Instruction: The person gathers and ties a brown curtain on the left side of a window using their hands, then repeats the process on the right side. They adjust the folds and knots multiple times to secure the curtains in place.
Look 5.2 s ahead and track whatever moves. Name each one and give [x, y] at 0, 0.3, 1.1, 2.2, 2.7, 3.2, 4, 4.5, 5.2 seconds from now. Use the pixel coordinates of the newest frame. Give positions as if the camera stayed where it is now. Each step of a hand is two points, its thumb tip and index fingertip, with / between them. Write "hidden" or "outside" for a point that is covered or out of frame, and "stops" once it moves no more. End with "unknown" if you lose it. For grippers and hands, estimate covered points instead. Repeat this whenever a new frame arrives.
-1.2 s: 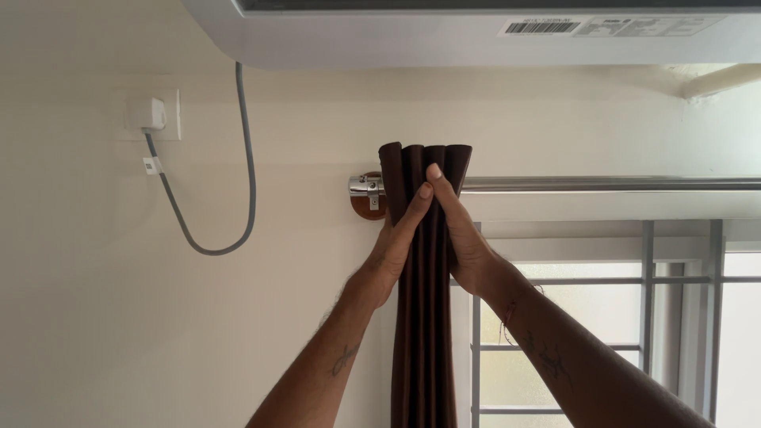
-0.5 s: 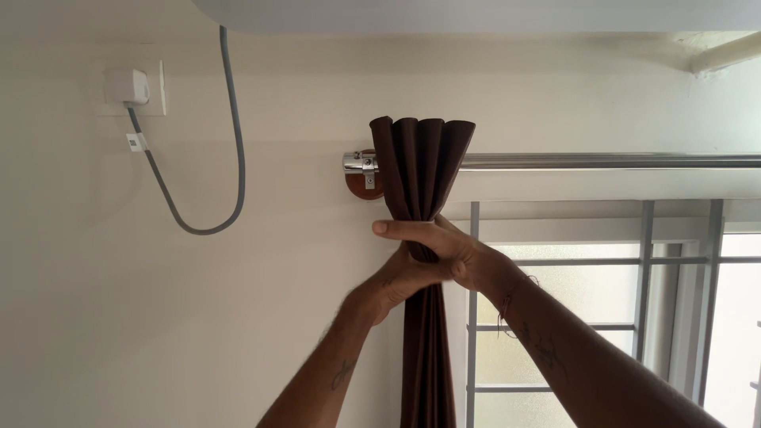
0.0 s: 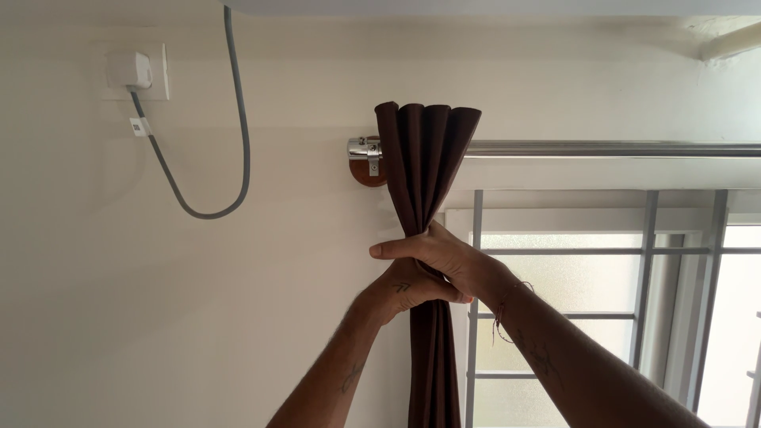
brown curtain: [430, 319] [429, 345] [427, 295] [439, 333] [450, 365] [463, 402] outside outside outside
left hand: [468, 310]/[461, 285] [456, 315]/[439, 279] [456, 367]/[421, 340] outside/[422, 407] outside outside outside outside outside
right hand: [378, 250]/[400, 223] [386, 284]/[400, 263] [395, 333]/[404, 345] [419, 414]/outside outside outside outside outside outside

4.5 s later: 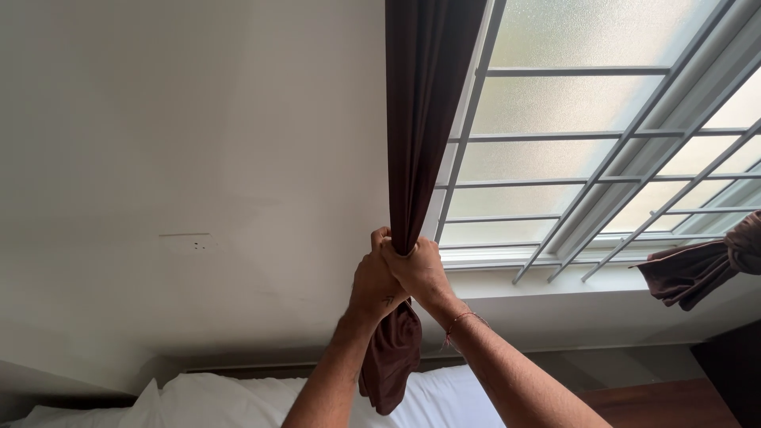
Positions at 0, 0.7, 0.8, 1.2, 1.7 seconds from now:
brown curtain: [417, 143] [413, 141] [412, 138] [406, 128] [416, 124]
left hand: [428, 278]/[391, 235] [430, 273]/[402, 234] [430, 272]/[403, 233] [431, 278]/[405, 238] [400, 309]/[385, 278]
right hand: [386, 244]/[390, 261] [392, 242]/[395, 253] [393, 240]/[395, 250] [391, 251]/[396, 263] [416, 304]/[420, 288]

